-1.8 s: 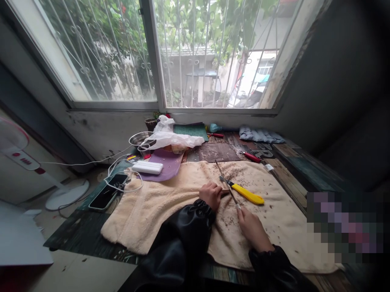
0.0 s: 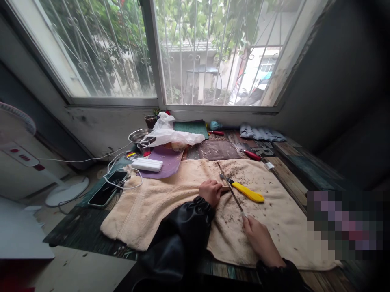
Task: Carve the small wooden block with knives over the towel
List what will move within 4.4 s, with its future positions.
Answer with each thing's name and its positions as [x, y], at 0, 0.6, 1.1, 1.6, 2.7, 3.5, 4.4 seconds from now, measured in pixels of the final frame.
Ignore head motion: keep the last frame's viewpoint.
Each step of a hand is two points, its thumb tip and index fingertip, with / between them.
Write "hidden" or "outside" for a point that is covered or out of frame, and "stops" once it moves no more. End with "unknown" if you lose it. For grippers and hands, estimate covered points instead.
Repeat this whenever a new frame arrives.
long thin metal file: [232, 191] [225, 177] [228, 180] [228, 185] [227, 183] [225, 177] [228, 179]
right hand: [244, 218]/[243, 226] [233, 198]/[232, 203] [236, 203]/[234, 209] [238, 207]/[236, 213] [239, 205]/[237, 212] [235, 200]/[233, 205] [236, 203]/[235, 210]

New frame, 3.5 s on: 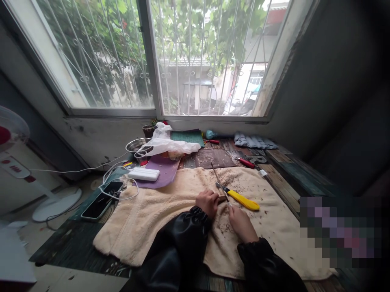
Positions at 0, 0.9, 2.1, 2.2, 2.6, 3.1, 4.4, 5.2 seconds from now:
long thin metal file: [221, 185] [223, 188] [224, 193] [225, 193] [226, 195] [227, 196] [224, 189] [221, 185]
right hand: [231, 209]/[229, 214] [233, 212]/[232, 219] [237, 216]/[235, 222] [236, 217]/[235, 224] [238, 220]/[236, 228] [238, 220]/[238, 230] [233, 212]/[231, 218] [231, 208]/[230, 214]

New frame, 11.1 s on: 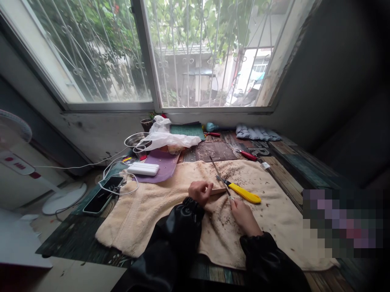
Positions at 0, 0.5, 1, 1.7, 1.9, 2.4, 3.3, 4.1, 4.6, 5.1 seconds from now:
left hand: [212, 185]/[210, 190] [217, 192]/[218, 190] [220, 191]/[220, 191] stops
right hand: [231, 200]/[230, 206] [232, 201]/[230, 208] [232, 204]/[231, 211] [230, 201]/[229, 206] [232, 205]/[230, 211] [233, 209]/[231, 215] [231, 202]/[228, 206] [233, 207]/[231, 214] [231, 205]/[229, 210] [232, 203]/[230, 211]

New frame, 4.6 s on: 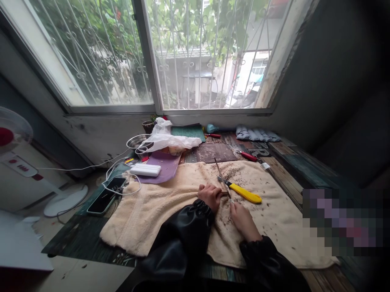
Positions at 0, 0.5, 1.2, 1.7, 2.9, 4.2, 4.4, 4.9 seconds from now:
long thin metal file: [224, 181] [224, 182] [227, 187] [225, 185] [223, 181] [227, 190] [223, 181] [222, 181]
right hand: [232, 204]/[230, 210] [233, 203]/[232, 211] [234, 208]/[233, 216] [233, 206]/[232, 215] [231, 202]/[230, 209] [236, 213]/[234, 220] [231, 202]/[229, 208] [232, 203]/[231, 210]

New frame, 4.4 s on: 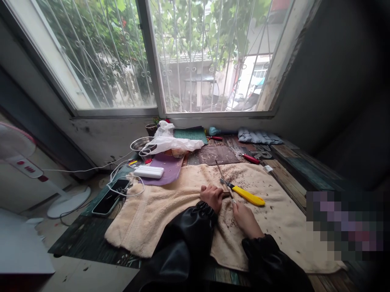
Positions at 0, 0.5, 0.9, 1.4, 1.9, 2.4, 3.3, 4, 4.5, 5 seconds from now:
long thin metal file: [226, 182] [225, 183] [230, 192] [231, 192] [230, 189] [227, 187] [229, 191] [227, 183] [229, 187] [230, 189]
right hand: [234, 204]/[233, 210] [235, 205]/[234, 212] [241, 215]/[239, 224] [239, 215]/[237, 221] [238, 213]/[236, 218] [236, 210]/[233, 216] [238, 211]/[236, 219] [235, 205]/[234, 211] [237, 208]/[236, 214] [239, 211]/[237, 218]

